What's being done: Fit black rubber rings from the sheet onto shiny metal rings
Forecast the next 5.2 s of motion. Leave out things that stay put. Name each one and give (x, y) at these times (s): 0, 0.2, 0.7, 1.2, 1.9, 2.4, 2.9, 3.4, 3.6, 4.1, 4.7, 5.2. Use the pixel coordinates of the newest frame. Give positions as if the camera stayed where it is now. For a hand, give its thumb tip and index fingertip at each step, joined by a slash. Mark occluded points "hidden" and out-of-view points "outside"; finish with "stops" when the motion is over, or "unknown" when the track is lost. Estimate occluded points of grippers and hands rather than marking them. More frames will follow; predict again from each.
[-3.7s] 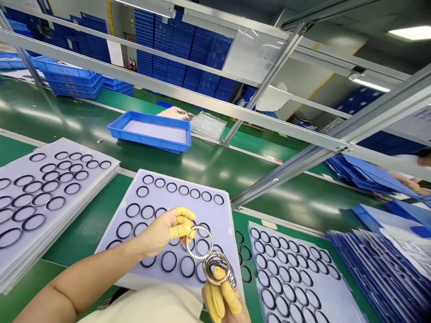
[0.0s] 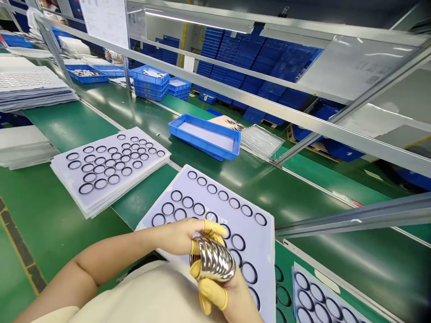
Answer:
stack of shiny metal rings: (214, 258) (230, 272) (283, 310) outside outside outside outside outside outside outside outside outside
single metal ring with dark rim: hidden hidden hidden hidden (274, 295) outside outside outside outside stops
left hand: (210, 254)/(228, 239) (227, 268)/(241, 254) (276, 288)/(289, 291) (282, 299)/(304, 307) (288, 285)/(297, 284) (284, 285)/(289, 281) unknown
right hand: (199, 279)/(187, 272) (226, 297)/(206, 283) outside/(252, 316) outside outside/(268, 314) outside outside outside outside outside outside outside

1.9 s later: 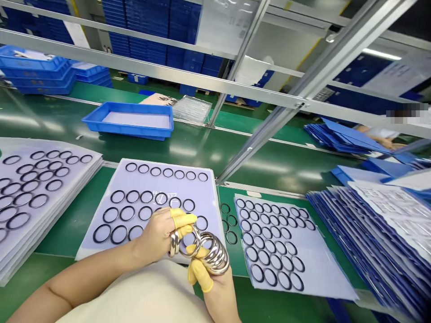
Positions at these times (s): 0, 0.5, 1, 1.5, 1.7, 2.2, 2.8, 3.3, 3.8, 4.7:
stack of shiny metal rings: (209, 251) (277, 254) (310, 241) (325, 242) (293, 237) (244, 239) (215, 249) (216, 248) (219, 269) (234, 275)
single metal ring with dark rim: (188, 240) (273, 239) (306, 239) (304, 233) stops
left hand: (190, 229)/(198, 223) (202, 225)/(206, 220) unknown
right hand: (192, 258)/(185, 258) (261, 246)/(258, 247) (302, 244)/(305, 245) (308, 233)/(305, 238) (290, 232)/(276, 231) (234, 250)/(228, 250) (212, 276)/(202, 257) (213, 273)/(203, 263) (212, 309)/(195, 298) (222, 310)/(208, 288)

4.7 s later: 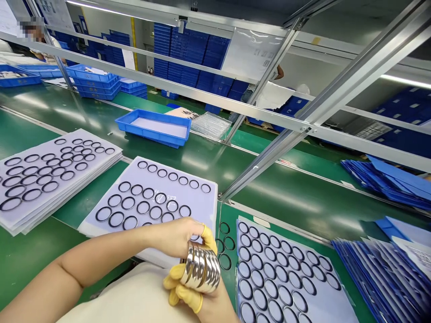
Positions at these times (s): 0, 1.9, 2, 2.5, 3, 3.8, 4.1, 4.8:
stack of shiny metal rings: (201, 268) (208, 266) (208, 266) (208, 271) (207, 255) (208, 245) (205, 240) (210, 249)
left hand: (201, 254)/(212, 259) (200, 252)/(193, 276) (204, 257)/(193, 272) (206, 274)/(204, 270) (204, 250)/(200, 259) (199, 246)/(196, 252) (197, 240)/(192, 246) (210, 249)/(198, 257)
right hand: (178, 292)/(174, 273) (196, 316)/(197, 233) (189, 314)/(199, 232) (191, 310)/(203, 235) (198, 289)/(193, 258) (208, 266)/(200, 249) (211, 255)/(229, 227) (234, 249)/(225, 229)

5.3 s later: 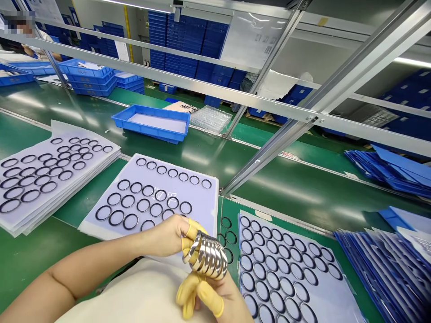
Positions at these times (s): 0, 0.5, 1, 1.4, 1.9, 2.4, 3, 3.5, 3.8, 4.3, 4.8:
stack of shiny metal rings: (207, 256) (213, 259) (218, 278) (218, 290) (214, 294) (213, 284) (211, 274) (203, 270) (218, 272) (213, 272) (210, 276)
left hand: (203, 246)/(201, 260) (189, 262)/(195, 267) (180, 315)/(202, 318) (193, 283)/(209, 313) (212, 289)/(207, 287) (199, 273)/(204, 285) (203, 262)/(207, 273) (177, 283)/(181, 286) (185, 316)/(198, 317) (203, 255)/(203, 282) (204, 274)/(200, 273)
right hand: (200, 285)/(183, 291) (198, 277)/(186, 265) outside/(188, 248) outside/(198, 248) outside/(209, 240) (198, 318)/(192, 281) outside/(183, 278) (192, 301)/(176, 274) outside/(184, 246) outside/(203, 233) outside/(200, 233)

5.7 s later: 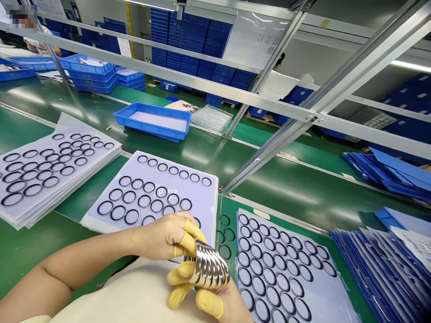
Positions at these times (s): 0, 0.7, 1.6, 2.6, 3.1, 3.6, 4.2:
stack of shiny metal rings: (208, 266) (218, 276) (214, 287) (203, 273) (194, 269) (198, 273) (191, 256)
left hand: (198, 254)/(194, 268) outside/(181, 319) (204, 283)/(202, 276) (196, 272)/(192, 278) (180, 250)/(184, 270) (184, 254)/(191, 272) (162, 248)/(167, 258)
right hand: (203, 305)/(181, 274) outside/(181, 261) outside/(185, 246) (198, 310)/(185, 250) (196, 304)/(178, 281) outside/(172, 286) (175, 306)/(171, 246)

